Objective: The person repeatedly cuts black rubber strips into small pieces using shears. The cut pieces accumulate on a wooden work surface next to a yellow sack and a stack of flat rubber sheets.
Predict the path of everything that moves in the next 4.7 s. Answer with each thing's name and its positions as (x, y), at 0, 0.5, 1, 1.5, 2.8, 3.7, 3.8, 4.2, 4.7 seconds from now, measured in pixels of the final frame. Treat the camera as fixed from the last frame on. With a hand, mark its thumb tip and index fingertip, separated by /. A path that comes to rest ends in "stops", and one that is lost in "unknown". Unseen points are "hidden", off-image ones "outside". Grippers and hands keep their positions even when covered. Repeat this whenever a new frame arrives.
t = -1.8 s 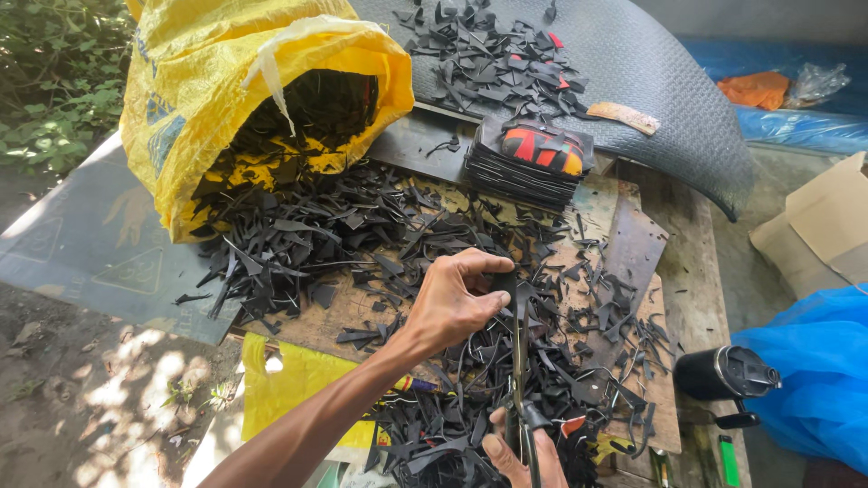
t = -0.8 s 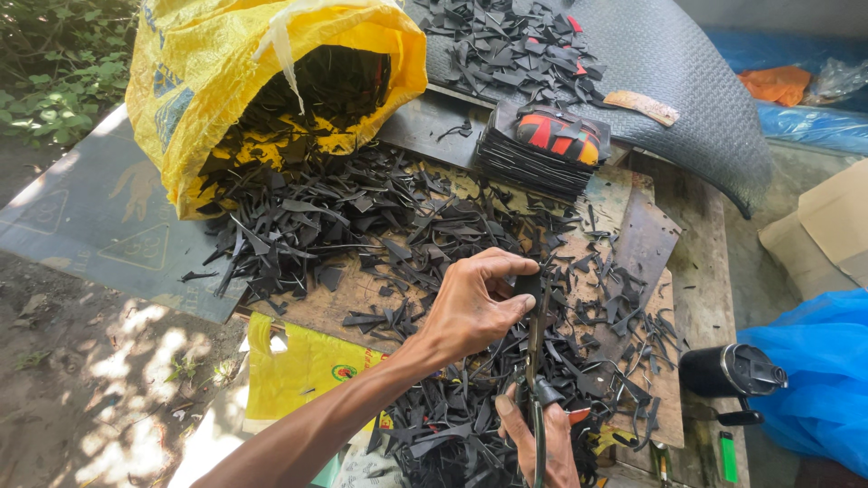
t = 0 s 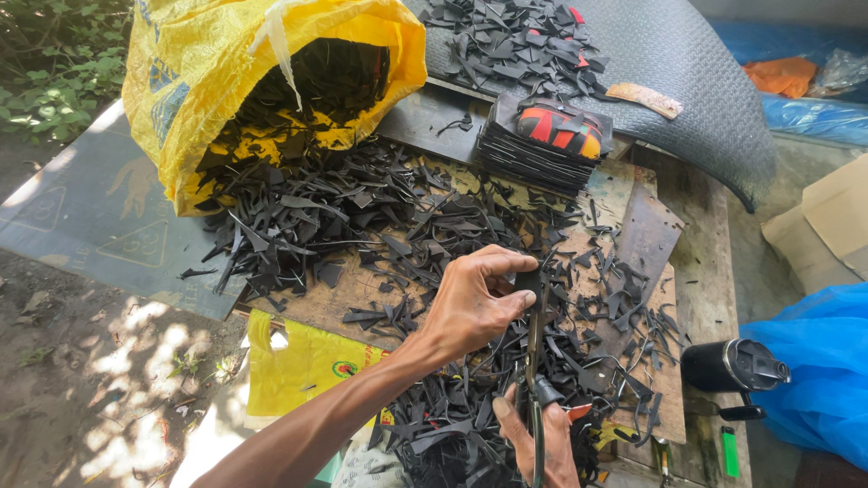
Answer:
large metal shears with black handles: (533, 375) (532, 379) (529, 386) (537, 393) (532, 394) (543, 391) (560, 392) (563, 399) (571, 398)
small black rubber piece: (528, 283) (528, 284) (526, 291) (544, 316) (536, 285) (533, 308) (517, 303) hidden hidden
left hand: (530, 300)/(535, 263) (529, 302)/(534, 266) (528, 305)/(534, 271) (544, 334)/(550, 302) (530, 288)/(528, 273) (531, 301)/(527, 297) (513, 292)/(514, 283) (469, 280)/(482, 268) (529, 277)/(521, 256)
right hand: (499, 399)/(507, 406) (512, 398)/(509, 409) (508, 406)/(508, 419) (515, 410)/(515, 427) (505, 413)/(516, 408) (519, 415)/(521, 419) (533, 429)/(538, 421) (542, 419)/(541, 439) (550, 420)/(545, 435)

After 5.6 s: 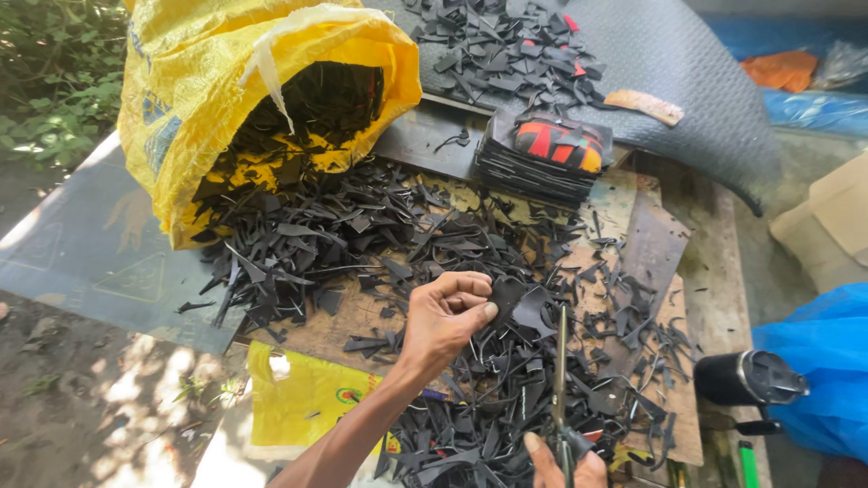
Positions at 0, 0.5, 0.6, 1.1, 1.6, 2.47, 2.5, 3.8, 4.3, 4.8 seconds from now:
large metal shears with black handles: (559, 411) (595, 333) (596, 326) (625, 317) (547, 388) (557, 379) (557, 379) (560, 384) stops
black rubber strip: (506, 297) (543, 326) (549, 327) (562, 349) (535, 273) (556, 291) (556, 291) (561, 293) (562, 294) (562, 317)
left hand: (492, 308)/(491, 289) (536, 340)/(538, 305) (541, 343)/(547, 309) (551, 360)/(564, 324) (530, 293)/(533, 251) (551, 312)/(553, 263) (551, 312)/(554, 263) (554, 315)/(556, 267) (556, 319)/(560, 271) (556, 340)/(561, 294)
right hand: (533, 439)/(540, 445) (554, 363)/(550, 368) (550, 361)/(548, 360) (585, 337)/(578, 349) (515, 426)/(521, 408) (520, 404)/(528, 409) (520, 403)/(528, 410) (541, 408)/(534, 426) (538, 407)/(538, 440) (538, 404)/(541, 434)

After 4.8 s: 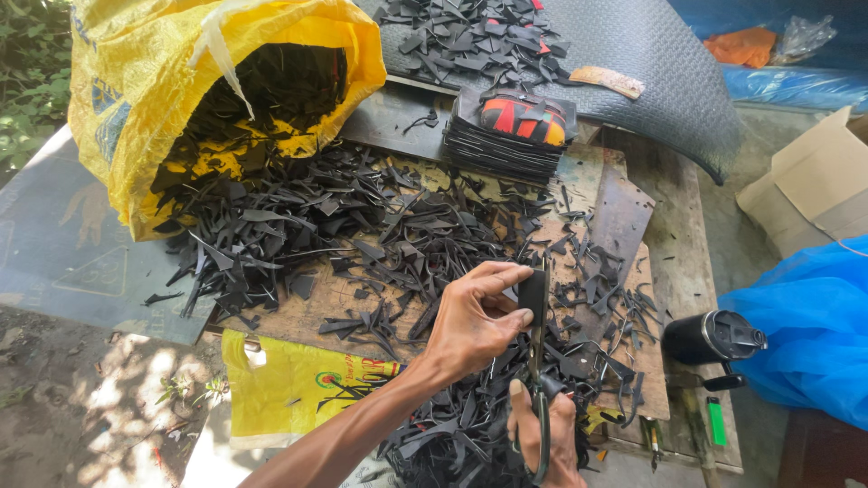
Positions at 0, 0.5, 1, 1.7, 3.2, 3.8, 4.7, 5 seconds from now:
large metal shears with black handles: (537, 362) (578, 314) (592, 299) (564, 309) (518, 373) (516, 372) (522, 377) (526, 371)
black rubber strip: (532, 294) (527, 312) (536, 340) (518, 326) (504, 284) (503, 288) (510, 293) (517, 309)
left hand: (526, 317)/(530, 271) (526, 321)/(525, 294) (519, 356)/(520, 345) (515, 336)/(522, 311) (507, 309)/(509, 266) (506, 314)/(507, 269) (511, 324)/(514, 280) (513, 339)/(518, 295)
right hand: (514, 382)/(518, 411) (534, 345)/(532, 349) (555, 331)/(550, 336) (526, 350)/(528, 345) (491, 414)/(500, 395) (494, 430)/(494, 395) (499, 406)/(500, 421) (504, 398)/(504, 422)

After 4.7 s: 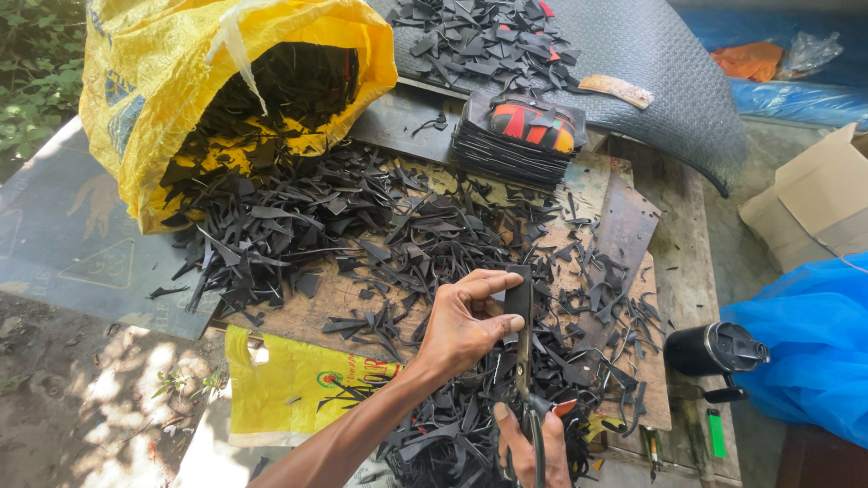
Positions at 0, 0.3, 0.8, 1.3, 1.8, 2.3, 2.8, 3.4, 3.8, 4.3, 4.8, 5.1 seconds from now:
large metal shears with black handles: (525, 380) (529, 374) (562, 370) (550, 384) (570, 370) (583, 305) (593, 307) (558, 377) (516, 387) (513, 372) stops
black rubber strip: (517, 296) (524, 311) (482, 361) hidden hidden hidden hidden hidden hidden hidden hidden hidden
wide dark rubber offcut: (512, 281) (512, 281) (512, 281) (512, 281) (522, 292) (514, 318) (513, 331) (489, 284) (492, 277) (493, 290) stops
left hand: (518, 326)/(521, 283) (519, 341)/(525, 298) (466, 372)/(493, 371) (507, 271)/(505, 253) (494, 297)/(502, 282) (493, 338)/(497, 301) (493, 348)/(498, 309) (480, 295)/(480, 258) (484, 291)/(491, 248) (493, 305)/(498, 260) (489, 306)/(496, 252) (490, 306)/(495, 251)
right hand: (502, 408)/(502, 423) (508, 400)/(506, 424) (539, 396)/(540, 422) (527, 412)/(532, 435) (537, 398)/(535, 409) (540, 340)/(545, 334) (547, 343)/(551, 337) (522, 406)/(529, 400) (482, 435)/(499, 413) (474, 413)/(490, 395) stops

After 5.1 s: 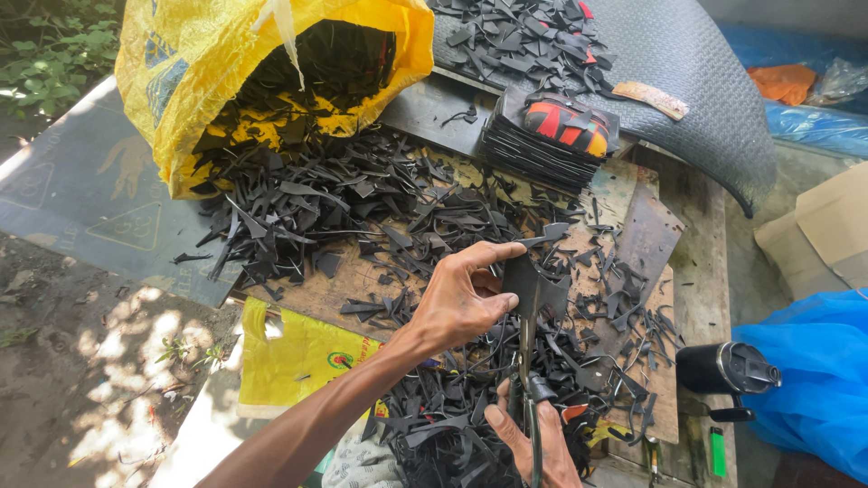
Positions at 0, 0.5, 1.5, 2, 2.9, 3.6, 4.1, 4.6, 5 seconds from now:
large metal shears with black handles: (526, 370) (526, 370) (530, 373) (528, 378) (536, 382) (592, 348) (613, 326) (590, 331) (579, 337)
wide dark rubber offcut: (526, 283) (527, 284) (525, 287) (525, 292) (534, 320) (536, 329) (551, 350) (529, 321) (526, 315)
left hand: (516, 301)/(525, 248) (516, 302)/(526, 254) (519, 305)/(527, 255) (518, 308)/(527, 264) (528, 344)/(531, 306) (522, 335)/(518, 317) (532, 356)/(523, 338) (514, 309)/(504, 285) (524, 329)/(523, 290)
right hand: (489, 406)/(500, 394) (495, 400)/(503, 401) (512, 402)/(510, 415) (510, 406)/(509, 423) (516, 403)/(516, 431) (555, 369)/(549, 380) (565, 353)/(562, 353) (545, 363)/(547, 360) (537, 366)/(534, 367)

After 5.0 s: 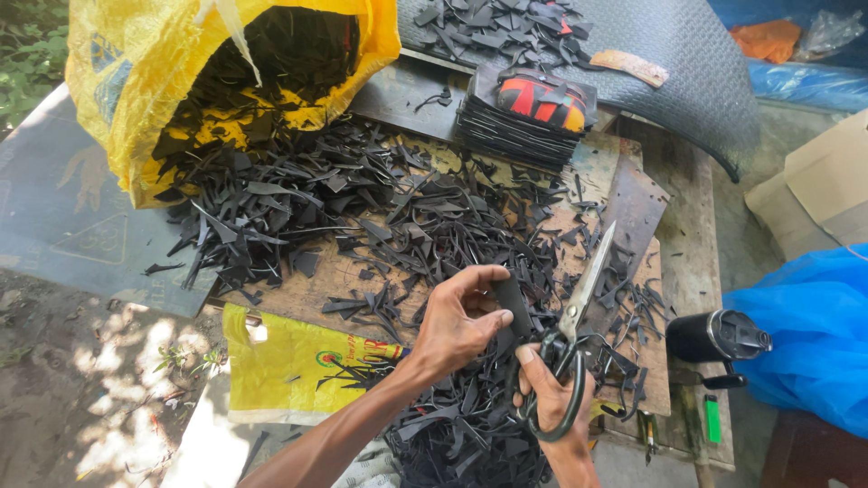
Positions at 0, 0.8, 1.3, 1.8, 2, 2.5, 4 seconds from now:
large metal shears with black handles: (568, 323) (516, 364) (520, 358) (520, 361) (519, 366) (519, 367) (564, 376)
wide dark rubber offcut: (513, 304) (500, 271) (504, 276) (507, 282) (508, 287) (511, 297) hidden
left hand: (509, 319)/(507, 279) (500, 292)/(503, 244) (505, 296)/(510, 247) (506, 303)/(513, 256) (507, 305)/(514, 260) (508, 319)/(515, 277) (523, 324)/(517, 286)
right hand: (527, 355)/(525, 356) (478, 409)/(492, 389) (488, 396)/(492, 381) (503, 396)/(497, 403) (500, 396)/(498, 413) (496, 392)/(497, 406) (542, 407)/(537, 416)

